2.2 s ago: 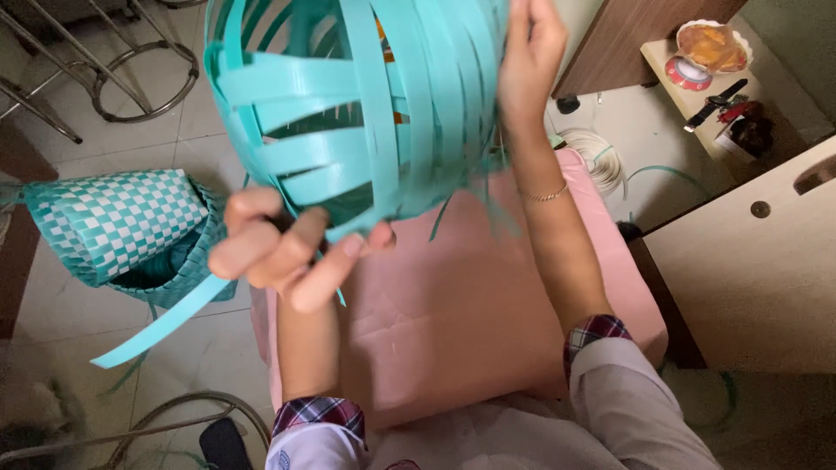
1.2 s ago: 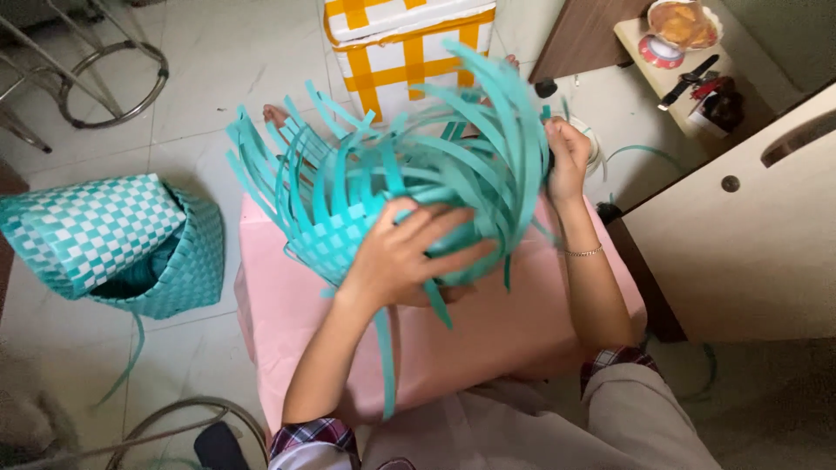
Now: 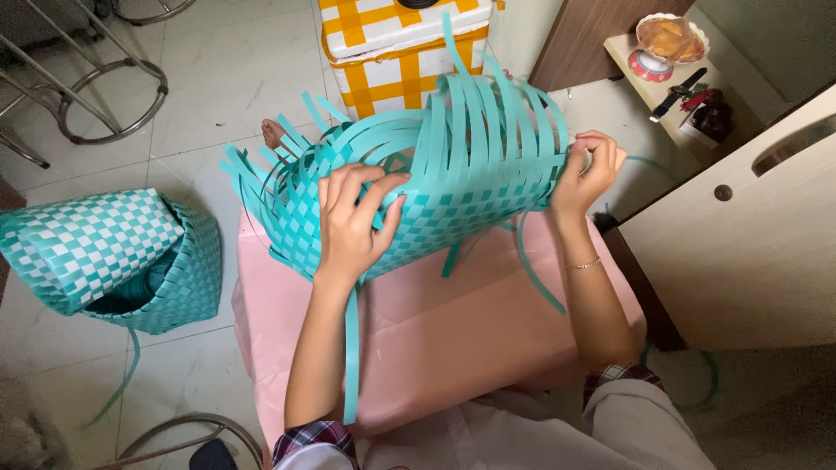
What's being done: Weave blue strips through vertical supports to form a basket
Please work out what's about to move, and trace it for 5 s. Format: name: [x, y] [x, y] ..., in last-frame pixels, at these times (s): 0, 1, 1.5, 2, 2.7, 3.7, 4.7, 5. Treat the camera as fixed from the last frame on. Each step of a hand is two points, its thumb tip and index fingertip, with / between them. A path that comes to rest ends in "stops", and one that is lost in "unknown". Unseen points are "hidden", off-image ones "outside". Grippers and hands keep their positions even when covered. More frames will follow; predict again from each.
partly woven turquoise basket: [418, 189] [409, 195] [409, 197] [403, 198] [406, 202] [407, 199] [411, 202] [409, 206]
left hand: [401, 191]/[404, 177] [404, 183]/[394, 168] [400, 183]/[390, 173] [409, 192]/[399, 180] [300, 216]/[363, 174] [376, 162]/[371, 126] [426, 166]/[431, 165] [440, 183]/[448, 170]
right hand: [582, 139]/[571, 156] [514, 161]/[527, 153] [524, 166]/[543, 147] [473, 208]/[504, 157] [478, 211]/[509, 189] [477, 208]/[505, 185] [498, 207]/[504, 184] [484, 201]/[492, 179]

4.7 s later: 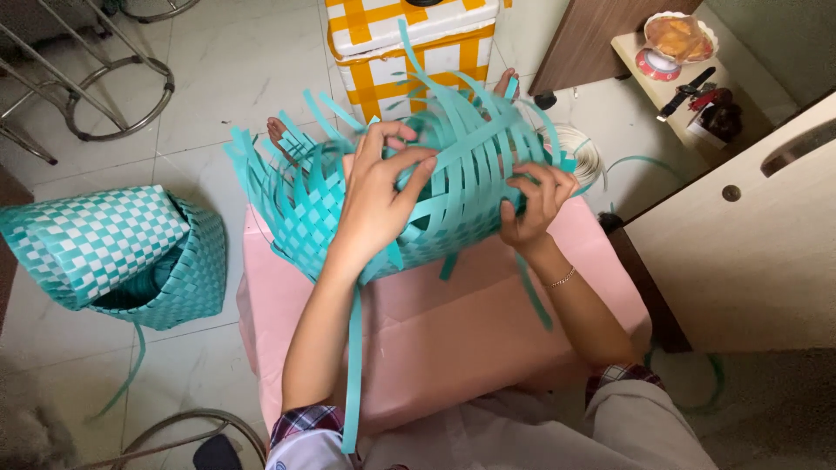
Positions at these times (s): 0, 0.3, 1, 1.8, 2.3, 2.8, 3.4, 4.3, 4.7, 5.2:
partly woven turquoise basket: [415, 198] [413, 203] [404, 199] [397, 196] [398, 200] [401, 200] [405, 199] [404, 201] [402, 204] [395, 205]
left hand: [431, 163]/[436, 162] [444, 179]/[453, 167] [422, 196]/[414, 155] [403, 177]/[394, 140] [406, 175]/[400, 135] [399, 176]/[388, 137] [415, 189]/[406, 178] [423, 187]/[416, 177] [429, 191]/[407, 155] [408, 179]/[399, 167]
right hand: [503, 205]/[509, 181] [489, 199]/[497, 177] [444, 191]/[454, 169] [436, 167]/[462, 158] [429, 180]/[437, 161] [433, 183]/[437, 121] [442, 168]/[437, 152] [429, 174]/[424, 149] [424, 189]/[431, 176] [449, 199]/[448, 184]

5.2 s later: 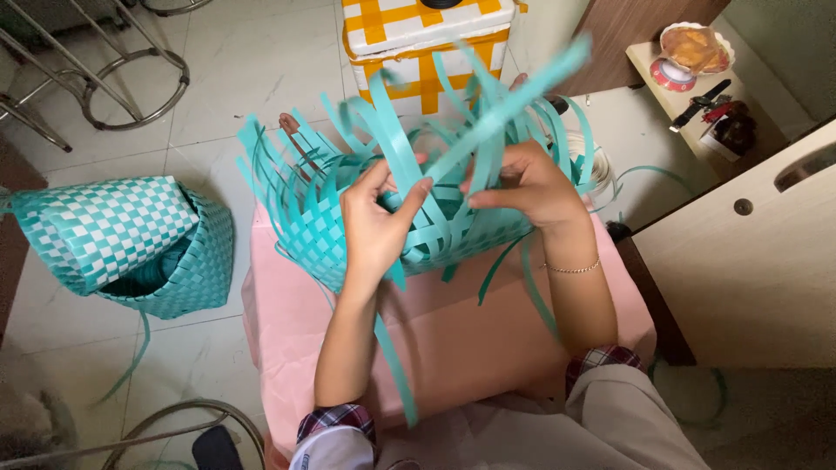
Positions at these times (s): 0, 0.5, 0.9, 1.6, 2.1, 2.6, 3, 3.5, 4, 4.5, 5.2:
partly woven turquoise basket: [413, 206] [422, 206] [424, 206] [418, 197] [409, 204] [413, 206] [404, 196] [403, 201] [406, 203] [398, 203] [393, 200]
left hand: [427, 181]/[418, 169] [447, 199]/[439, 169] [459, 203]/[449, 186] [385, 206]/[377, 188] [403, 228]/[397, 206] [405, 220]/[391, 202] [371, 216]/[351, 188] [361, 215]/[337, 180] [367, 210]/[343, 192] [347, 201]/[323, 176] [343, 200]/[322, 174]
right hand: [467, 203]/[466, 188] [446, 208]/[457, 183] [444, 221]/[458, 201] [453, 224]/[447, 212] [410, 202]/[422, 203] [421, 224]/[421, 199] [441, 222]/[465, 136] [435, 220]/[475, 117] [453, 184]/[454, 145] [448, 195]/[438, 180] [436, 225]/[426, 208]

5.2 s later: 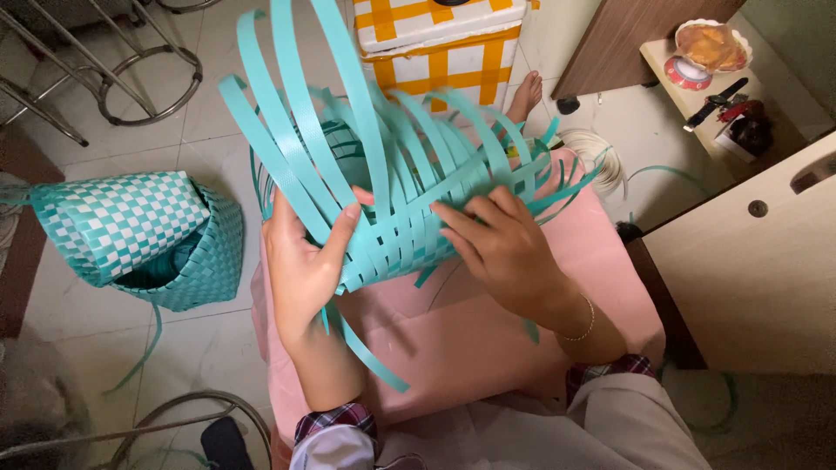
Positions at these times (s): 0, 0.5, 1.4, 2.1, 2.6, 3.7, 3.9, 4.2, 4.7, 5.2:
left hand: [352, 202]/[331, 176] [356, 203]/[335, 180] [417, 212]/[436, 164] [437, 206]/[417, 160] [397, 185]/[381, 165] [412, 214]/[392, 193] [404, 200]/[381, 184] [388, 194]/[373, 180] [413, 204]/[401, 193] [421, 206]/[410, 199]
right hand: [445, 228]/[435, 210] [433, 217]/[435, 203] [443, 201]/[448, 200] [436, 212]/[434, 216] [422, 223]/[426, 233] [424, 211]/[448, 213] [428, 218]/[449, 209] [417, 223]/[426, 222] [427, 208]/[442, 209] [433, 204]/[447, 201]

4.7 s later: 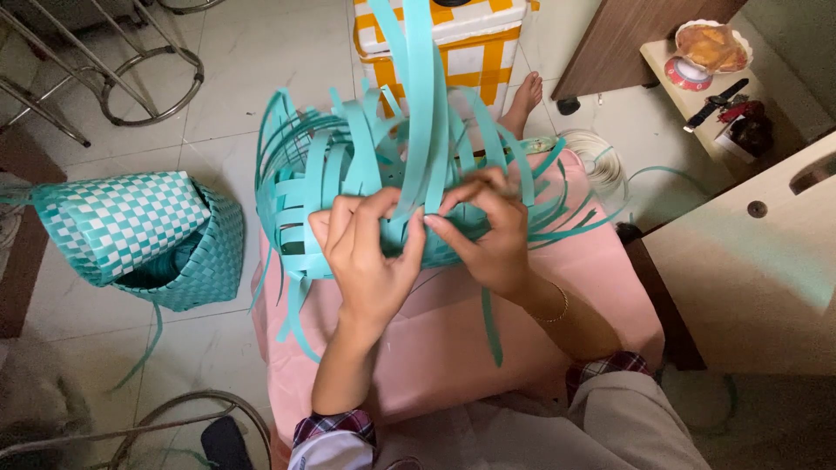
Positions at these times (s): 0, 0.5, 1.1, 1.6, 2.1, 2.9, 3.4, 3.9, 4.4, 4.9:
left hand: [414, 206]/[402, 195] [422, 208]/[411, 201] [393, 200]/[384, 191] [396, 199]/[385, 190] [385, 180]/[373, 169] [392, 191]/[375, 172] [433, 220]/[428, 194] [461, 218]/[454, 190] [440, 206]/[437, 203] [438, 203]/[435, 203]
right hand: [429, 210]/[444, 211] [435, 206]/[448, 202] [471, 202]/[462, 197] [450, 198]/[463, 207] [447, 203]/[459, 190] [456, 199]/[464, 196] [467, 191]/[478, 202] [487, 182]/[493, 186] [457, 205]/[460, 208] [444, 205]/[453, 186]

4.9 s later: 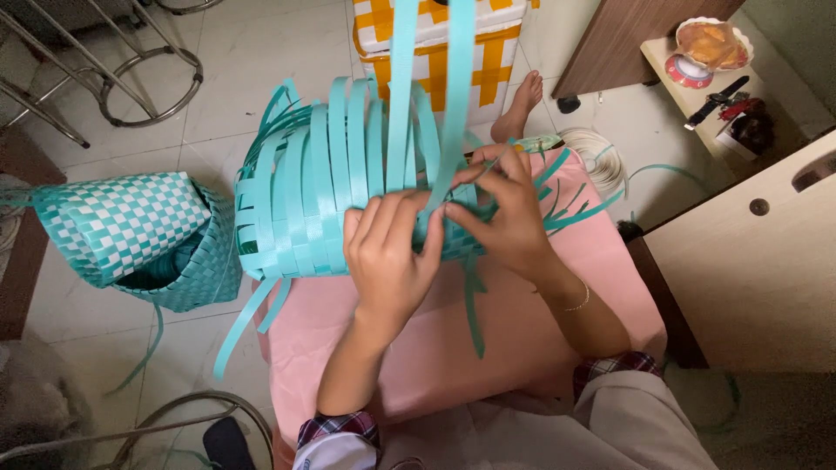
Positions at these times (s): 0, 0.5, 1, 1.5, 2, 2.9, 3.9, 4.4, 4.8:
partly woven turquoise basket: [381, 193] [375, 197] [379, 197] [381, 195] [369, 194] [358, 187] [357, 185] [354, 182] [346, 181]
left hand: [438, 203]/[435, 203] [420, 196]/[410, 193] [441, 210]/[413, 214] [443, 212]/[427, 214] [442, 202]/[406, 214] [423, 194]/[398, 212] [421, 191]/[408, 201] [415, 177]/[399, 188] [404, 173]/[391, 185]
right hand: [443, 205]/[452, 187] [439, 219]/[455, 209] [458, 187]/[458, 191] [500, 207]/[507, 216] [455, 212]/[471, 212] [472, 203]/[465, 193] [478, 197]/[467, 196] [486, 206]/[495, 149] [495, 222]/[517, 144]

